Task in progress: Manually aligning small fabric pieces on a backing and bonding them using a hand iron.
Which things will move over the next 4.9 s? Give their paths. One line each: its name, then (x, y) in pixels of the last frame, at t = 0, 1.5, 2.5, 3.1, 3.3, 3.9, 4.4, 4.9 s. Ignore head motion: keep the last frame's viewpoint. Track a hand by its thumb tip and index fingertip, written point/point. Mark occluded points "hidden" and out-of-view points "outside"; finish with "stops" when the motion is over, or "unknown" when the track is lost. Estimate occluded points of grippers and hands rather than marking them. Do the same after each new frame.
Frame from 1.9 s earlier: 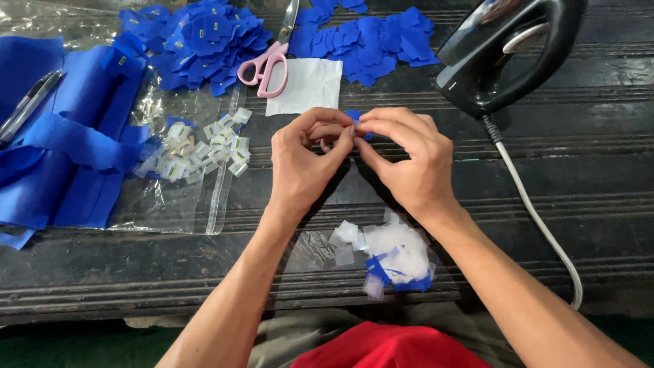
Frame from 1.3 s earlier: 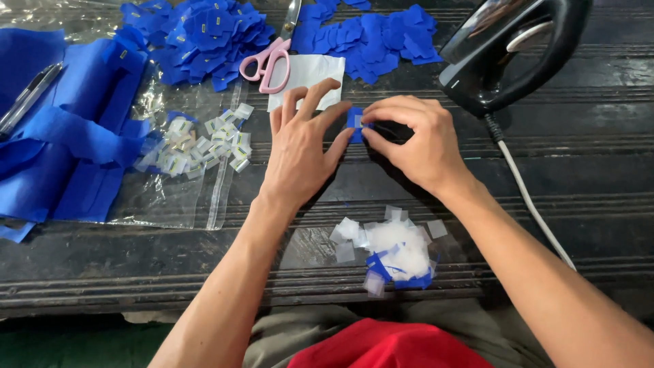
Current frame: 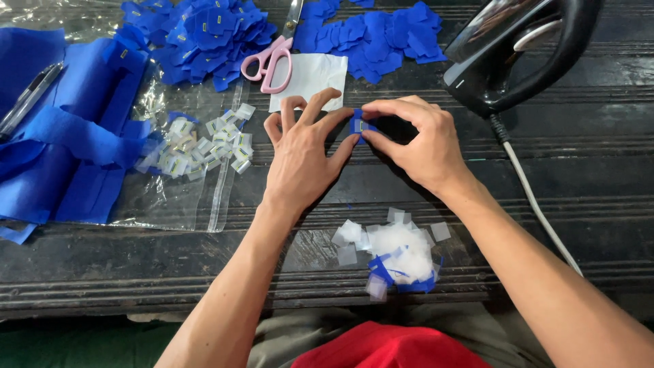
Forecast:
white paper sheet: (309, 81) (309, 81) (310, 90) (339, 102) (350, 111) (360, 126) stops
left hand: (355, 137)/(350, 116) (355, 138)/(350, 116) (328, 120)/(318, 94) (342, 124)/(346, 118) (369, 142)/(361, 127) (330, 129)/(325, 123) (329, 127)/(323, 121) (361, 143)/(354, 119)
right hand: (363, 131)/(362, 107) (364, 133)/(363, 108) (374, 133)/(375, 106) (392, 109)/(371, 86) (392, 106)/(368, 103) (416, 99)/(393, 98) (384, 141)/(389, 123) (383, 142)/(388, 120)

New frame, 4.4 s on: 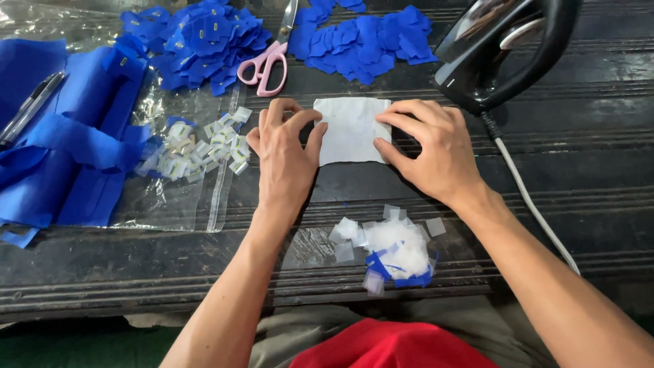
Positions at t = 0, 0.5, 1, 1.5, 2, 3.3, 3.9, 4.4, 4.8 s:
black electric iron: (505, 52) (505, 52) (505, 52) (505, 52) (510, 32) (432, 67) (445, 133) stops
left hand: (323, 127)/(317, 122) (354, 142)/(347, 119) (354, 140)/(344, 118) (354, 139)/(346, 119) (355, 140)/(347, 121) (358, 139)/(348, 114) (360, 141)/(342, 109) stops
right hand: (376, 139)/(381, 121) (376, 141)/(380, 119) (394, 117)/(396, 99) (531, 54)/(547, 61) (532, 54)/(536, 61) (449, 42)/(458, 54) (435, 112)/(464, 112) (436, 123)/(461, 119) (425, 119)/(458, 100)

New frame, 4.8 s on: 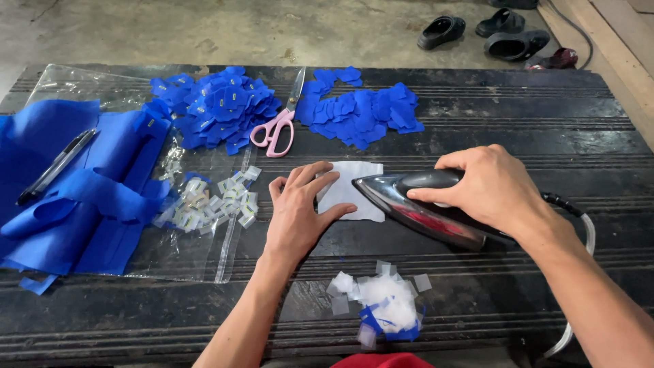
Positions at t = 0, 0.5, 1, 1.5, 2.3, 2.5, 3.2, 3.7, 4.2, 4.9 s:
black electric iron: (432, 205) (430, 207) (429, 213) (431, 210) (434, 207) (436, 208) (434, 209) (477, 106) (488, 107) (491, 116)
left hand: (356, 208)/(340, 180) (355, 208)/(340, 180) (355, 208)/(340, 180) (355, 208)/(339, 180) (354, 209)/(338, 179) (354, 209)/(338, 179) (354, 209)/(338, 178) (355, 208)/(338, 180) (356, 207)/(339, 177) (357, 215)/(352, 189)
right hand: (411, 194)/(439, 176) (409, 195)/(437, 188) (408, 204)/(435, 181) (410, 200)/(435, 188) (416, 200)/(443, 199) (421, 200)/(447, 198) (414, 203)/(437, 197) (502, 99)/(515, 106) (495, 110)/(501, 127) (503, 122)/(497, 147)

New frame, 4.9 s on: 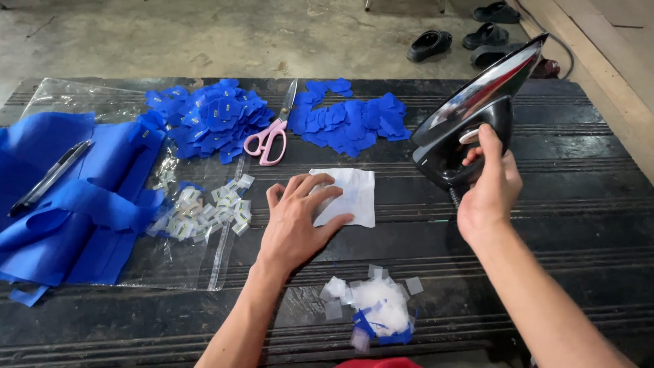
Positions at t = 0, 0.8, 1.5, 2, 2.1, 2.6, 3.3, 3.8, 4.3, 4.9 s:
white paper sheet: (343, 197) (344, 194) (342, 189) (342, 183) (342, 183) (333, 179) stops
left hand: (348, 220)/(343, 195) (349, 221)/(344, 210) (344, 212)/(342, 209) (334, 194)/(335, 194) (334, 194)/(334, 194) (332, 193)/(335, 193) (330, 186)/(331, 183) (330, 187)/(329, 183) (332, 190)/(332, 185) (330, 186)/(328, 179)
right hand: (484, 128)/(480, 152) (372, 202)/(368, 197) (375, 201)/(366, 200) (364, 203)/(353, 196) (363, 205)/(352, 198) (358, 212)/(351, 203) (356, 215)/(347, 205) stops

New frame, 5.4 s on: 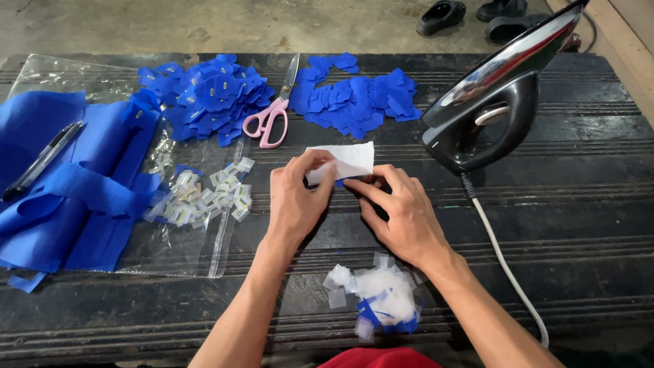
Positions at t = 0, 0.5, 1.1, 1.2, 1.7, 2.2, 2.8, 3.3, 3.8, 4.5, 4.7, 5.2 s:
white paper sheet: (339, 163) (341, 160) (338, 158) (335, 155) (328, 155) (310, 140) (301, 136) stops
small blue fabric piece: (340, 183) (352, 177) (346, 177) (346, 176) (358, 172) (352, 171) (353, 171) (352, 176) (350, 177) stops
small clear label film: hidden hidden hidden hidden hidden (351, 170) (351, 170) (351, 177) (351, 177) (353, 179) (371, 188) (362, 242)
left hand: (335, 170)/(334, 159) (344, 169)/(341, 180) (328, 161)/(326, 156) (324, 158)/(323, 152) (314, 179)/(323, 172) (306, 180)/(308, 157) (341, 181)/(345, 158) (348, 186)/(345, 171) (346, 186)/(342, 172) (346, 190)/(343, 172) (344, 188)/(343, 173) (344, 183)/(344, 177)
right hand: (361, 199)/(350, 187) (363, 200)/(352, 189) (361, 200)/(347, 185) (363, 199)/(347, 186) (361, 200)/(352, 186) (362, 199)/(353, 186) (371, 180)/(363, 169) (358, 178)/(359, 166) (356, 180)/(358, 171) (360, 177)/(360, 176) (375, 182)/(379, 186) (366, 237)/(369, 226)

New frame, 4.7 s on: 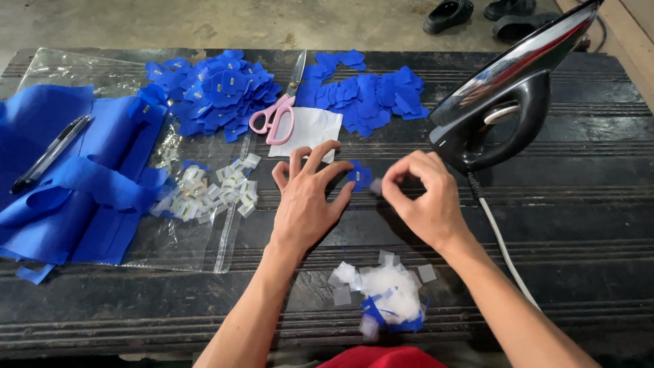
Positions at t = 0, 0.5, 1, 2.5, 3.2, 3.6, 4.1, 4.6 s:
small clear label film: (377, 186) (368, 240) stops
left hand: (351, 186)/(350, 171) (351, 181)/(351, 175) (352, 181)/(356, 170) (351, 182)/(339, 147) (351, 182)/(339, 149) (347, 177)/(344, 151) (349, 180)/(344, 154) (218, 86)/(217, 84)
right hand: (381, 180)/(386, 184) (372, 235)/(375, 224) (361, 170)/(363, 143) (360, 176)/(366, 150) (359, 181)/(363, 156) (362, 178)/(363, 157) (361, 175)/(363, 159) (373, 166)/(366, 158)

